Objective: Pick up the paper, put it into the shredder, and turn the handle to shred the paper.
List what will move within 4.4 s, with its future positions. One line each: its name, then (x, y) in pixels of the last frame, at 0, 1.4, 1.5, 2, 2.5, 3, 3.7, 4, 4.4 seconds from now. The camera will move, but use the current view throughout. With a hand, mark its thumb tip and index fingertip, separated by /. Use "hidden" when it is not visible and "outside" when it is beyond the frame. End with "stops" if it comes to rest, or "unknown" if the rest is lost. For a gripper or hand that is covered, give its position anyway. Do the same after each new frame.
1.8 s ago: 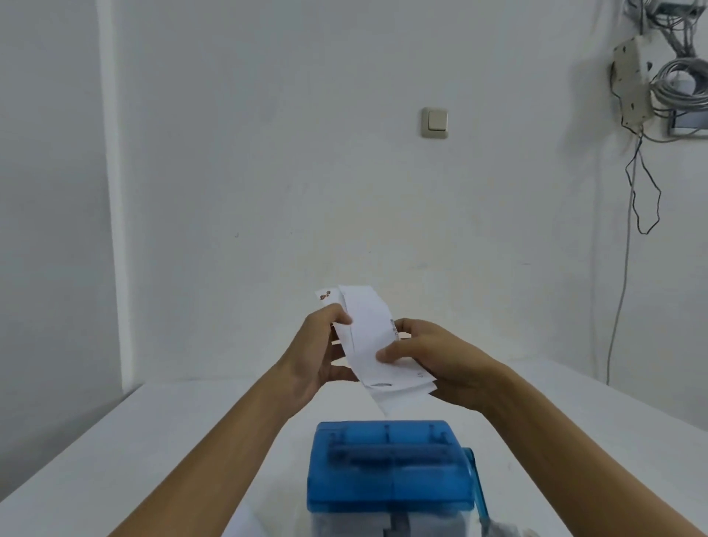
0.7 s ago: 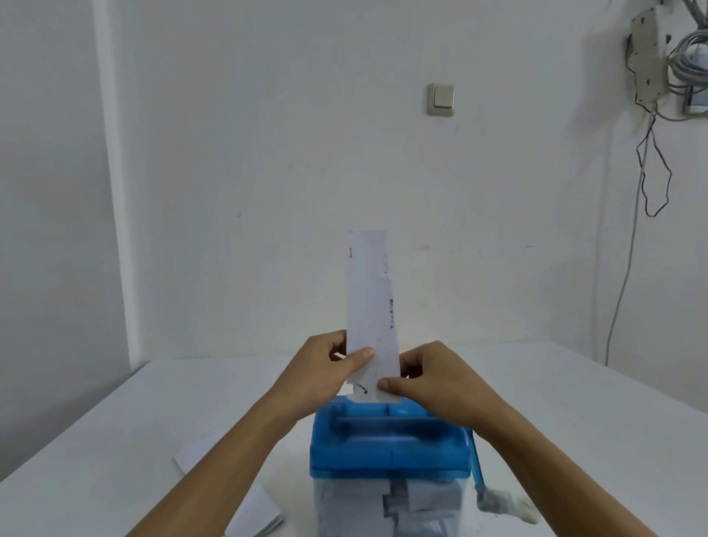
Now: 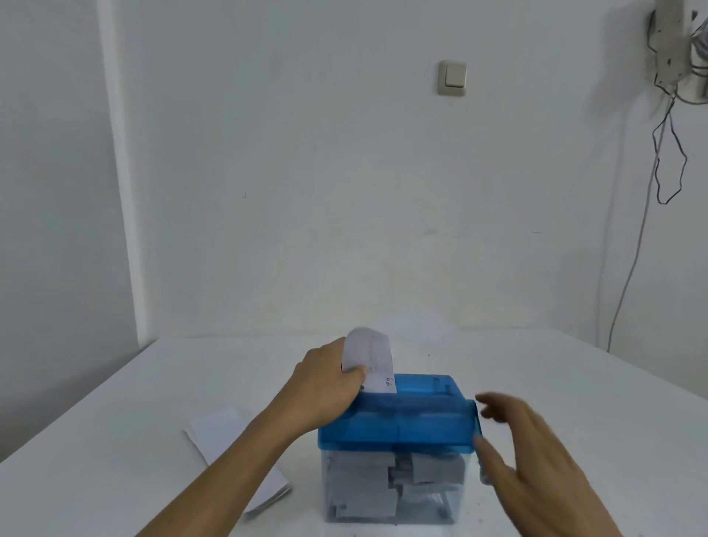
white paper strips with print: (372, 357) (376, 352) (379, 340) (369, 336) (384, 353) (391, 358) (394, 368) (397, 374) (401, 381)
blue shredder crank handle: (485, 463) (480, 455) (481, 463) (486, 366) (483, 469) (503, 416) (477, 430) (498, 468) (495, 378)
left hand: (359, 359)/(362, 351) (373, 366)/(362, 371) (375, 361)/(359, 365) (402, 374)/(367, 366) (376, 357)/(351, 359) (394, 367)/(363, 362) (430, 399)/(365, 346) (431, 401)/(356, 337) (430, 406)/(367, 351)
right hand: (467, 432)/(470, 396) (459, 411)/(458, 446) (475, 422)/(473, 466) (479, 361)/(481, 357) (475, 440)/(483, 474) (496, 401)/(508, 426) (458, 418)/(459, 435) (486, 441)/(503, 481) (476, 364)/(488, 391)

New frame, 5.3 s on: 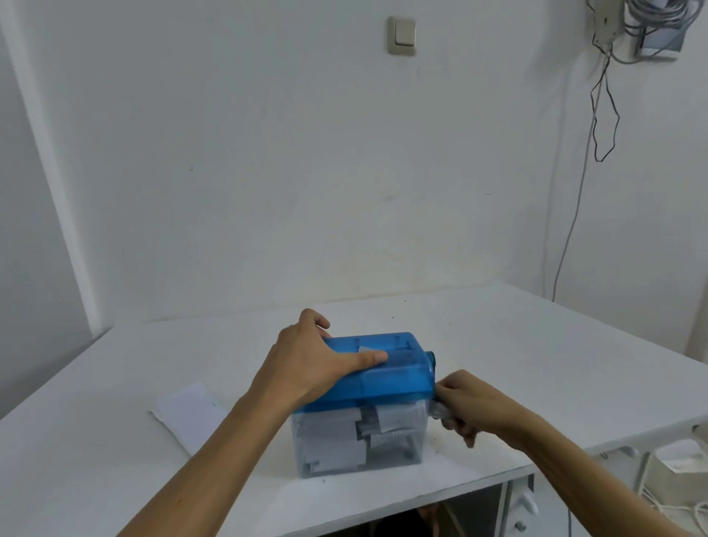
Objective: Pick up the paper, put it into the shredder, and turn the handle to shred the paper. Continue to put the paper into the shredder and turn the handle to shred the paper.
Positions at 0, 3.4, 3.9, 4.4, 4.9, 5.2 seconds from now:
stack of white paper strips: (193, 417) (193, 417) (193, 417) (193, 417) (193, 417) (174, 425)
blue shredder crank handle: (437, 406) hidden hidden hidden (437, 353) (437, 353)

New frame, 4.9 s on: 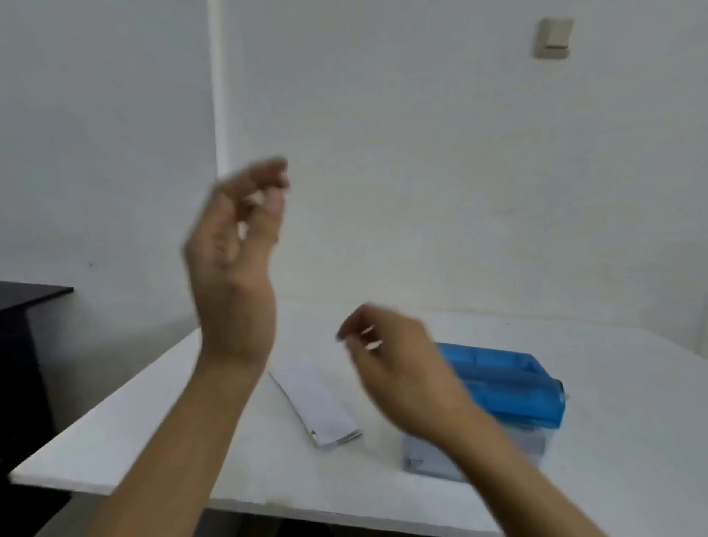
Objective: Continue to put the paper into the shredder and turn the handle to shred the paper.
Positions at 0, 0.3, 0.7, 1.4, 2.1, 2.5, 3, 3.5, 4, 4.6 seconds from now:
white paper strips: hidden hidden hidden (309, 342) (309, 356) (320, 356) (309, 355) (298, 349) (442, 288) (474, 328)
stack of white paper strips: (315, 404) (305, 391) (307, 386) (286, 371) (295, 411) (297, 421) (317, 393) stops

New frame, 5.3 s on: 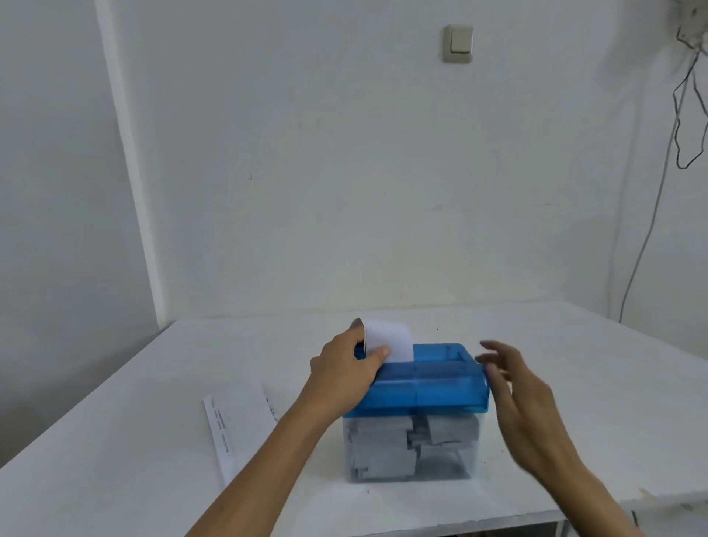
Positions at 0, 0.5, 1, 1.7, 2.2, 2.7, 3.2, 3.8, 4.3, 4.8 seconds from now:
blue shredder crank handle: (486, 371) (490, 389) (494, 411) (472, 337) (493, 421) (489, 329) (498, 421) (472, 330) (499, 422) (490, 327)
left hand: (389, 343)/(382, 336) (388, 344)/(382, 334) (420, 358)/(391, 341) (424, 376)/(398, 343) (428, 374)/(400, 332) (423, 380)/(397, 334) (431, 385)/(390, 336) (425, 388)/(387, 329) (425, 379)/(396, 341) (422, 384)/(398, 338)
right hand: (489, 365)/(473, 347) (480, 428)/(494, 359) (478, 420)/(484, 346) (447, 285)/(464, 316) (495, 383)/(487, 416) (478, 318)/(482, 315) (492, 384)/(508, 435) (466, 309)/(466, 322) (495, 394)/(511, 451) (474, 314)/(481, 332)

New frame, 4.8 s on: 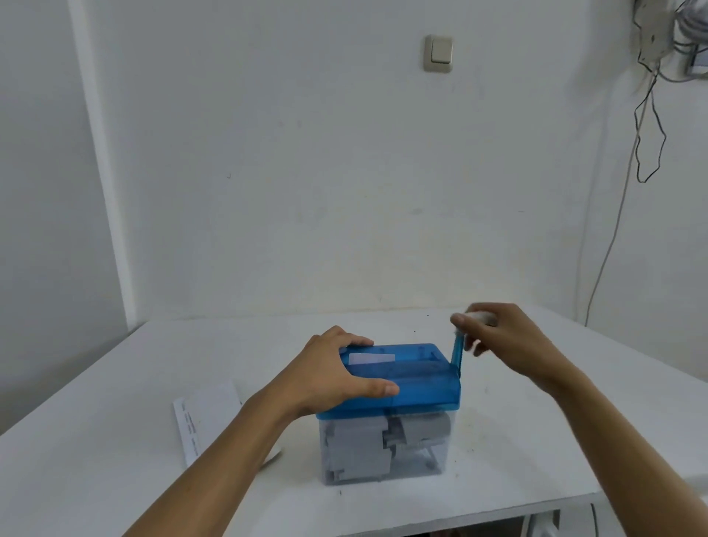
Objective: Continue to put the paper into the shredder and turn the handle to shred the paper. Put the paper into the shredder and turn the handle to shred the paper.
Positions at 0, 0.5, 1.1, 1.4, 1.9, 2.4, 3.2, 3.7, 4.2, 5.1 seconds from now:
white paper strips: hidden hidden hidden hidden hidden (223, 416) (216, 366) (307, 266) (363, 284) (364, 346)
blue shredder crank handle: (462, 329) (461, 403) (491, 367) stops
left hand: (396, 385)/(374, 340) (397, 385)/(374, 339) (395, 364)/(368, 326) (259, 365)/(253, 350) (198, 428)/(206, 400) (202, 427)/(193, 403) (209, 388)/(226, 385) (310, 303)/(310, 288) (357, 344)/(340, 306) (353, 350)/(347, 301)
right hand: (447, 316)/(454, 334) (439, 398)/(440, 411) (442, 280)/(451, 287) (270, 387)/(245, 373) (217, 440)/(257, 427) (237, 434)/(260, 406) (233, 390)/(234, 371) (325, 314)/(322, 303) (377, 302)/(390, 335) (418, 339)/(409, 299)

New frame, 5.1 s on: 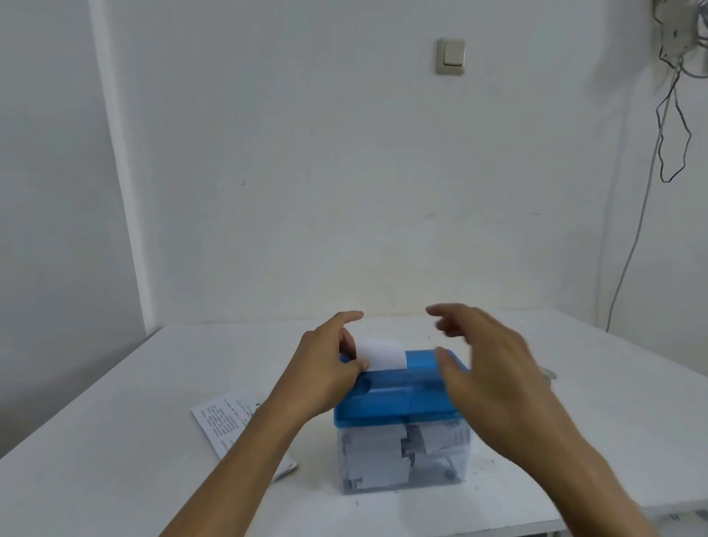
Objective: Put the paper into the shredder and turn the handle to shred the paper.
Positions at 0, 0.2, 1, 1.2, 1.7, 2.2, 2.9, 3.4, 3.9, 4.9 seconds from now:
blue shredder crank handle: (548, 374) (548, 374) (477, 351) (479, 353) (466, 348) (484, 427) (479, 361) (501, 427) (474, 351) (489, 352)
left hand: (369, 356)/(362, 307) (361, 359)/(372, 324) (364, 355)/(375, 332) (367, 355)/(379, 331) (407, 360)/(366, 326) (435, 384)/(364, 326) (436, 389)/(372, 322) (439, 387)/(372, 325) (436, 395)/(385, 338) (436, 395)/(388, 360)
right hand: (437, 347)/(427, 305) (520, 391)/(509, 357) (473, 321)/(460, 337) (476, 322)/(462, 342) (446, 323)/(447, 350) (468, 407)/(463, 440) (442, 323)/(465, 354) (495, 390)/(510, 439) (451, 295)/(464, 326) (465, 329)/(481, 348)

